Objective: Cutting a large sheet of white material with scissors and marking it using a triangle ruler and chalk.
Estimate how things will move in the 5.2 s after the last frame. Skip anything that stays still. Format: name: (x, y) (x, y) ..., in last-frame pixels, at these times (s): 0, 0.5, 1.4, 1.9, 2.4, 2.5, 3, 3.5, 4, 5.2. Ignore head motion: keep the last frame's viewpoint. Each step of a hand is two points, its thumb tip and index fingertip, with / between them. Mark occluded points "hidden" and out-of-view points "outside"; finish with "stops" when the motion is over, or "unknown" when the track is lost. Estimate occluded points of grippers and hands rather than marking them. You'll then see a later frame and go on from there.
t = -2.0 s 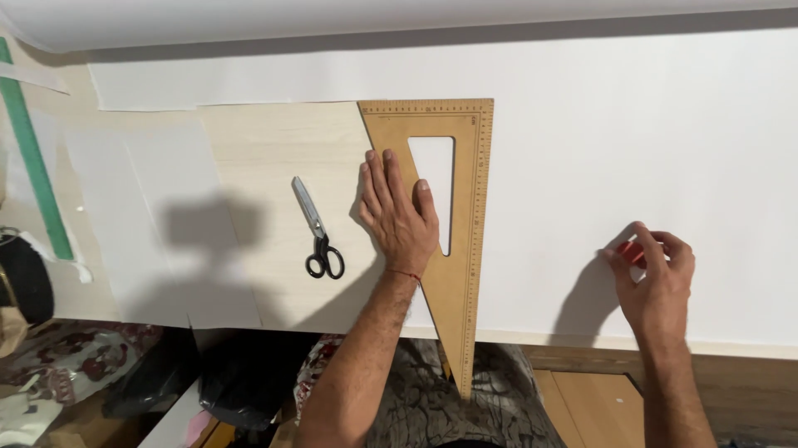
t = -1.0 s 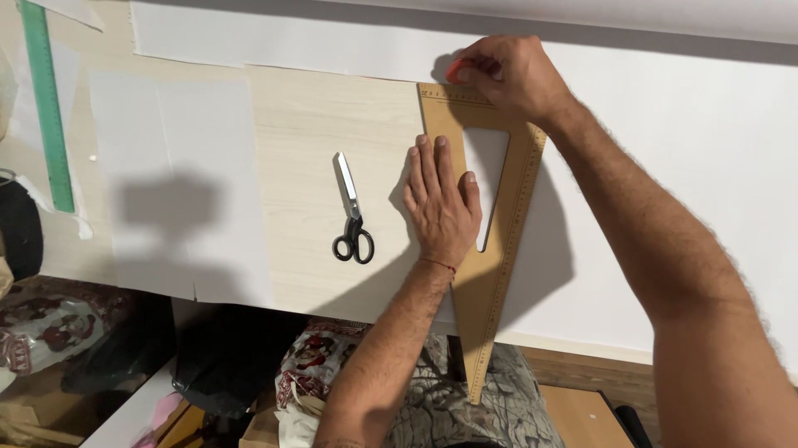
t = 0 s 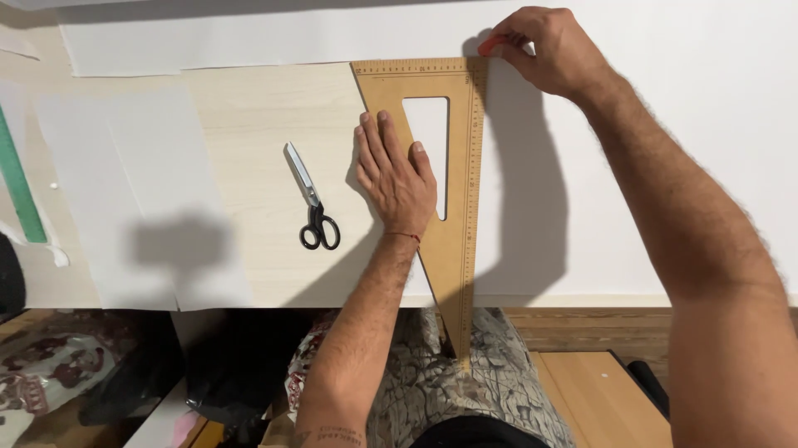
wooden triangle ruler: (456, 195) (456, 195) (456, 195) (456, 195) (421, 203) (413, 189) (358, 206) (328, 231) stops
round red chalk: (489, 46) (495, 46) (473, 233) (473, 281) (582, 297) (607, 271) (657, 217) stops
black-handled scissors: (313, 200) (313, 200) (313, 200) (313, 200) (313, 200) (313, 200) (313, 200) (246, 226) (260, 238) (483, 357)
right hand: (490, 50)/(487, 43) (497, 55)/(502, 53) (473, 249)/(474, 245) (473, 296)/(478, 294) (587, 320)/(598, 304) (613, 293)/(625, 276) (636, 292)/(673, 274) (617, 401)/(637, 373) (529, 388)/(534, 361) (453, 396)/(465, 371)

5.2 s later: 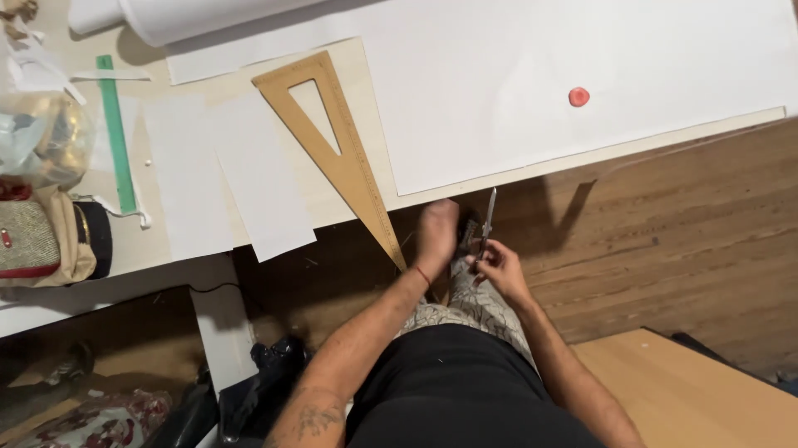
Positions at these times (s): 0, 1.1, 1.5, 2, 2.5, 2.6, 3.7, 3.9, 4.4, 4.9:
black-handled scissors: (486, 233) (468, 215) (466, 213) (465, 212) (464, 211) (464, 211) (459, 194) (457, 190) (456, 179) (451, 158)
left hand: (455, 206)/(460, 210) (416, 187)/(402, 197) (437, 191)/(435, 173) (449, 212)/(446, 183) (446, 218)/(446, 183) stops
right hand: (470, 263)/(474, 242) (455, 226)/(467, 239) (454, 224)/(466, 237) (454, 221)/(464, 237) (451, 223)/(463, 236) (450, 223)/(462, 235) (446, 207)/(459, 221) (442, 202)/(456, 215) (440, 191)/(454, 205) (435, 170)/(449, 185)

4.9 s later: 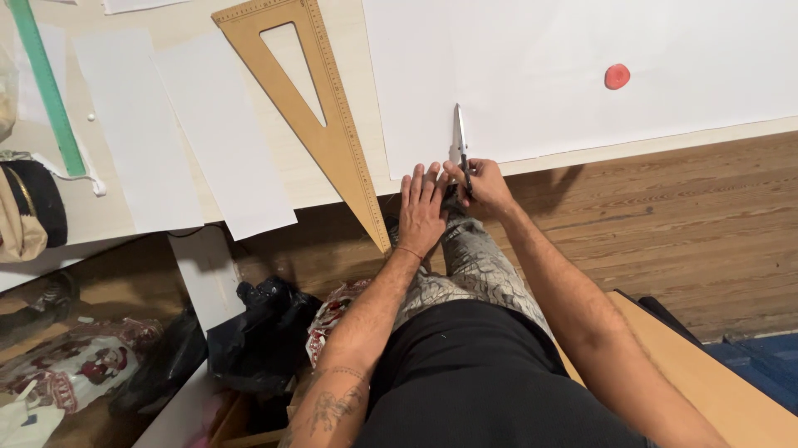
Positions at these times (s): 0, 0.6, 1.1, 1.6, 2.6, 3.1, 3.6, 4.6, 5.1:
black-handled scissors: (463, 151) (464, 127) (464, 117) (466, 113) (463, 87) (462, 70) (460, 45) (454, 4) outside
left hand: (445, 211)/(448, 171) (441, 207)/(452, 171) (441, 206)/(453, 171) (461, 206)/(461, 175) (463, 203)/(465, 168) (459, 200)/(466, 166) (460, 200)/(465, 166) (458, 195)/(466, 158) (456, 192)/(466, 157)
right hand: (443, 163)/(457, 178) (444, 137)/(461, 154) (445, 127)/(459, 146) (445, 125)/(460, 144) (444, 100)/(459, 119) (441, 82)/(455, 104) (439, 56)/(455, 81) (433, 13)/(452, 41) (434, 7)/(453, 35)

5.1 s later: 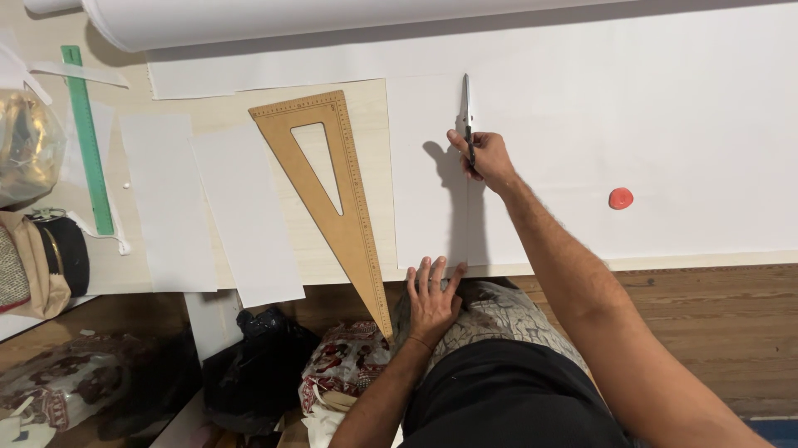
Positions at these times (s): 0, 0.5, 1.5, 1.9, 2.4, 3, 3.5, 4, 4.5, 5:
black-handled scissors: (468, 123) (469, 120) (542, 67) (534, 65) (536, 58) (535, 55) (534, 56) (533, 52) (534, 51) (526, 50)
left hand: (453, 290)/(465, 263) (453, 289)/(464, 263) (482, 192)/(450, 163) (479, 184)/(453, 160) (474, 183)/(458, 160) (482, 184)/(458, 156) (483, 184)/(455, 156) (487, 192)/(456, 161) (488, 192)/(461, 161) (488, 192)/(463, 161)
right hand: (448, 131)/(463, 154) (448, 130)/(463, 152) (548, 92)/(589, 73) (549, 80)/(562, 87) (550, 77)/(567, 76) (552, 75)/(571, 69) (551, 73)/(563, 77) (554, 70)/(565, 68) (554, 72)/(566, 67) (543, 74)/(559, 67)

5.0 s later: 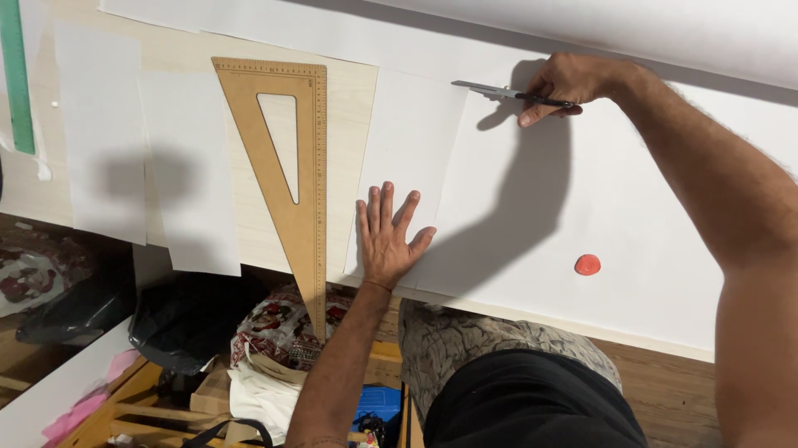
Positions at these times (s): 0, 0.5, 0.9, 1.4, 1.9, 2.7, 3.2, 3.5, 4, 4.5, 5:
black-handled scissors: (511, 93) (494, 90) (477, 87) (461, 82) (438, 78) (408, 72) (557, 142) (613, 239) (508, 268) (361, 243) (362, 219)
rectangular piece of white material: hidden hidden hidden hidden hidden (412, 174) (383, 174) (405, 188) (323, 145) (162, 148) (181, 157)
left hand: (433, 229)/(414, 192) (431, 231)/(413, 191) (429, 231)/(409, 191) (429, 229)/(408, 190) (425, 230)/(405, 192) (422, 228)/(403, 192) (420, 243)/(383, 200) (407, 296)/(386, 245) (231, 224)/(215, 197) (179, 254)/(146, 234) (293, 289)/(270, 281)
right hand: (521, 127)/(542, 123) (504, 123)/(526, 119) (487, 121)/(510, 116) (467, 116)/(485, 114) (445, 114)/(481, 105) (415, 104)/(446, 99) (570, 180)/(553, 166) (609, 290)/(605, 255) (491, 302)/(511, 275) (344, 275)/(364, 252) (357, 287)/(365, 275)

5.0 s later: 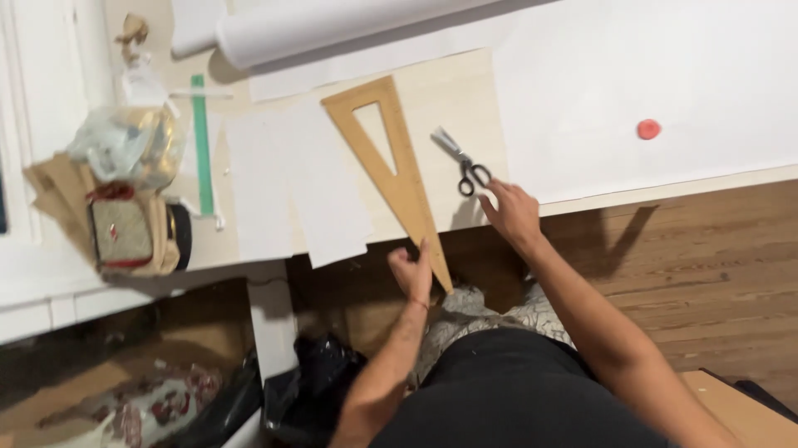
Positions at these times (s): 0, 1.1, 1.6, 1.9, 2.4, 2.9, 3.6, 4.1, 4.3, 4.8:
wooden triangle ruler: (403, 159) (518, 146) (524, 139) (523, 143) (523, 148) (541, 146) (549, 137) stops
left hand: (425, 241)/(403, 251) (551, 237)/(544, 256) (523, 184)/(499, 178) (483, 108)/(465, 85) (461, 73)/(456, 58) (478, 69)/(469, 53) (484, 54)/(473, 41) stops
right hand: (481, 197)/(483, 187) (618, 210)/(619, 189) (558, 215)/(552, 178) (535, 219)/(541, 184) (528, 167)/(541, 137) (555, 161)/(560, 136) (563, 146)/(563, 128) stops

